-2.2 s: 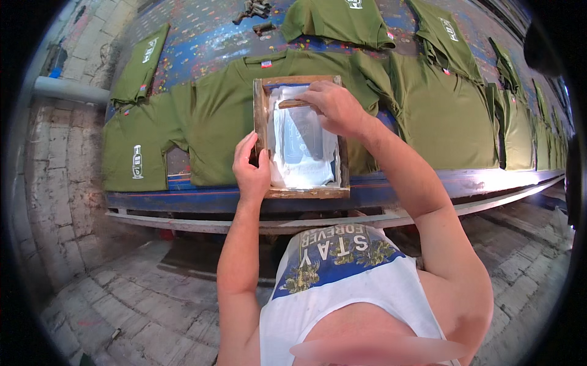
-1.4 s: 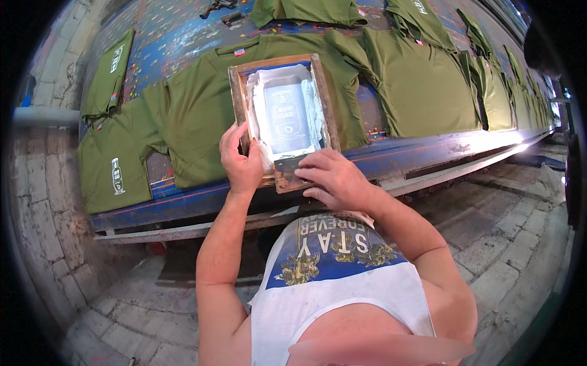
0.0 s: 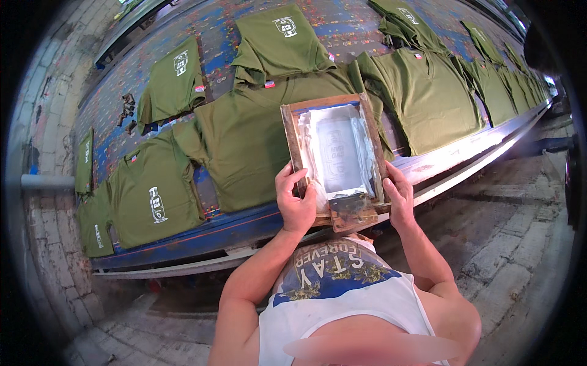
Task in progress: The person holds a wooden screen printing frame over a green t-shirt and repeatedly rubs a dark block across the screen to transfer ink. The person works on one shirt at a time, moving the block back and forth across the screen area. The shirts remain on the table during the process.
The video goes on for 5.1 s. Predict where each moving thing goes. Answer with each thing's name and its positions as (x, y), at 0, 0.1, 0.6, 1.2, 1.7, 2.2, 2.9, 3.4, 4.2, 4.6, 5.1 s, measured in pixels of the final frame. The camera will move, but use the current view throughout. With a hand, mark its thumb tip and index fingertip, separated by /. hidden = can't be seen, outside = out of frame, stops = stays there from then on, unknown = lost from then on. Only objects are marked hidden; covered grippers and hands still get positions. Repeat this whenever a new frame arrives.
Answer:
wooden screen printing frame: (335, 156) (337, 152) (321, 138) (320, 137) (317, 138) (318, 136) (321, 137) stops
dark squeegee block: (352, 211) (352, 211) (352, 211) (352, 211) (348, 180) (340, 173) (324, 138) (316, 113) (342, 180) (326, 141) (323, 136)
left hand: (309, 186)/(305, 172) (312, 181)/(308, 168) (300, 171)/(296, 163) (298, 169)/(293, 164) (296, 168)/(290, 160) (292, 151)/(279, 136) (294, 153)/(281, 137) (290, 156)/(275, 143) (272, 121)/(264, 103) (273, 125)/(266, 105) (275, 127)/(265, 105)
right hand: (384, 179)/(382, 161) (385, 176)/(385, 158) (367, 162)/(369, 140) (363, 164)/(366, 140) (359, 194)/(351, 174) (354, 175)/(341, 167) (338, 143)/(321, 134) (329, 115)/(311, 111) (355, 190)/(340, 178) (343, 153)/(325, 142) (340, 145)/(322, 137)

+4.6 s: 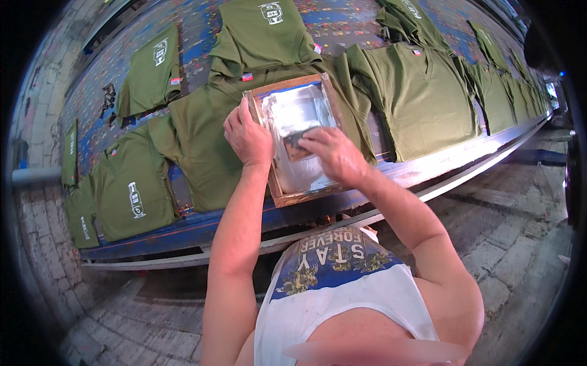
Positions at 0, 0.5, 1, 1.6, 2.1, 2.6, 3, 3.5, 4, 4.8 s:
wooden screen printing frame: (299, 137) (302, 139) (301, 138) (295, 136) (295, 138) (302, 138) (301, 137) (300, 134) (301, 133) (401, 117)
dark squeegee block: (303, 144) (300, 139) (298, 118) (304, 154) (307, 161) (295, 95) (300, 129) (312, 186) (316, 178) (316, 178)
left hand: (251, 121)/(243, 99) (253, 122)/(242, 99) (246, 119)/(238, 100) (241, 126)/(237, 117) (263, 165)/(256, 150) (268, 162)/(262, 148) (270, 162)/(263, 148) (274, 161)/(264, 147) (274, 170)/(272, 156) (377, 152)/(379, 137)
right hand: (322, 155)/(303, 143) (319, 146)/(301, 136) (313, 118)/(299, 114) (327, 150)/(311, 148) (329, 173)/(309, 163) (310, 93)/(298, 89) (318, 132)/(302, 127) (327, 201)/(312, 189) (351, 157)/(358, 131) (436, 141)/(432, 119)

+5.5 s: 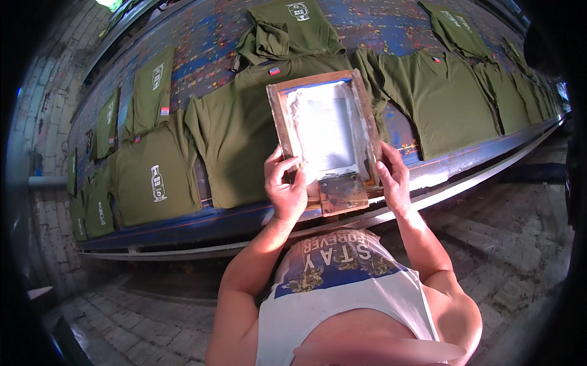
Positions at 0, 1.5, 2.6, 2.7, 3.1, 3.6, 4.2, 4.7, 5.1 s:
wooden screen printing frame: (325, 139) (316, 132) (321, 135) (321, 135) (316, 134) (316, 133) (319, 137) stops
dark squeegee block: (342, 193) (328, 180) (311, 99) (310, 99) (328, 164) (335, 178) (313, 110) (321, 146) (316, 124)
left hand: (303, 168)/(297, 160) (293, 161)/(284, 149) (288, 146)/(290, 140) (286, 147)/(290, 138) (280, 146)/(283, 136) (281, 145)/(272, 131) (285, 150)/(275, 134) stops
right hand: (376, 162)/(379, 143) (342, 190)/(331, 174) (325, 102)/(314, 97) (324, 102)/(312, 98) (342, 176)/(326, 161) (351, 185)/(337, 172) (331, 116)/(314, 105) (344, 161)/(323, 147) (335, 124)/(322, 120)

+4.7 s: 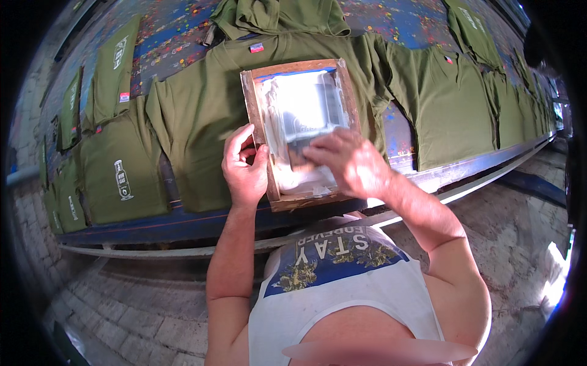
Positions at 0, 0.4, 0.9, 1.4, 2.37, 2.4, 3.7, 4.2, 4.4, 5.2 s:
wooden screen printing frame: (301, 131) (304, 131) (302, 130) (304, 131) (305, 131) (304, 130) (295, 124) (306, 129) (338, 124) (473, 140)
dark squeegee block: (310, 152) (306, 125) (317, 183) (305, 114) (309, 129) (310, 139) (339, 206) stops
left hand: (264, 149)/(252, 127) (263, 146)/(251, 125) (264, 148)/(251, 127) (263, 147)/(250, 126) (263, 145)/(251, 124) (263, 145)/(251, 124) (259, 163)/(255, 148) (265, 168)/(258, 156) (287, 164)/(280, 150) (456, 155)/(463, 146)
right hand: (334, 166)/(310, 150) (327, 123)/(312, 116) (339, 188)/(318, 178) (324, 118)/(305, 105) (325, 131)/(306, 120) (327, 141)/(308, 130) (371, 177)/(377, 155) (365, 169)/(361, 142) (394, 169)/(388, 140) (489, 165)/(485, 153)

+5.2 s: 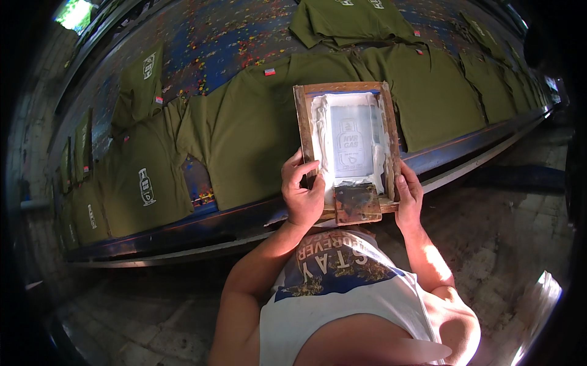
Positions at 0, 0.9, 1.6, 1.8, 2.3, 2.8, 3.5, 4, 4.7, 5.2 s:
wooden screen printing frame: (349, 149) (318, 130) (318, 130) (318, 130) (323, 130) (320, 133) stops
dark squeegee block: (358, 204) (358, 204) (335, 179) (334, 175) (341, 172) (320, 121) (328, 153) (335, 168) (314, 104) (335, 162)
left hand: (317, 176)/(315, 164) (297, 159)/(290, 152) (294, 161)/(287, 154) (293, 157)/(283, 146) (291, 147)/(277, 128) (287, 149)/(267, 132) (287, 149)/(271, 135) (286, 149)/(270, 131) (288, 152)/(275, 135) (288, 155)/(276, 136)
right hand: (398, 176)/(395, 160) (367, 152)/(370, 134) (357, 194)/(345, 178) (350, 184)/(335, 170) (361, 184)/(345, 169) (337, 129)/(320, 117) (343, 159)/(325, 150) (357, 169)/(339, 160) (332, 107)/(315, 96) (354, 170)/(335, 157)

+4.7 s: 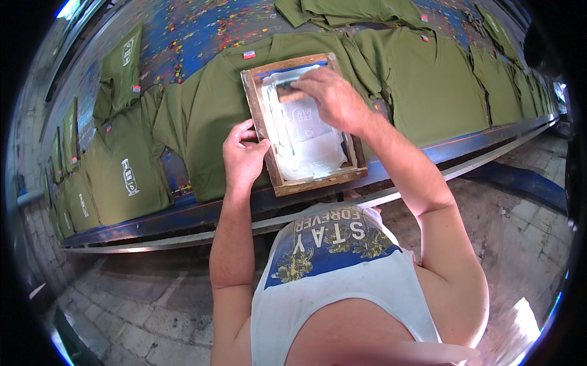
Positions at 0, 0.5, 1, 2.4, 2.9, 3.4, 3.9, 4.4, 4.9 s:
wooden screen printing frame: (303, 123) (301, 123) (304, 123) (299, 121) (299, 122) (301, 121) (299, 119) (298, 121) (410, 105)
dark squeegee block: (297, 91) (316, 156) (296, 81) (313, 163) (287, 79) (309, 151) (319, 175) (318, 184) (318, 184)
left hand: (268, 141)/(256, 122) (268, 144)/(256, 123) (268, 143)/(256, 123) (264, 141)/(251, 123) (258, 139)/(244, 127) (263, 140)/(251, 126) (272, 148)/(261, 130) (270, 158)/(265, 148) (377, 138)/(376, 125)
right hand: (316, 95)/(298, 83) (335, 166)/(315, 153) (312, 84)/(294, 79) (333, 163)/(321, 158) (309, 78)/(293, 71) (336, 158)/(313, 148) (334, 190)/(324, 169) (351, 147)/(350, 122) (446, 137)/(443, 113)

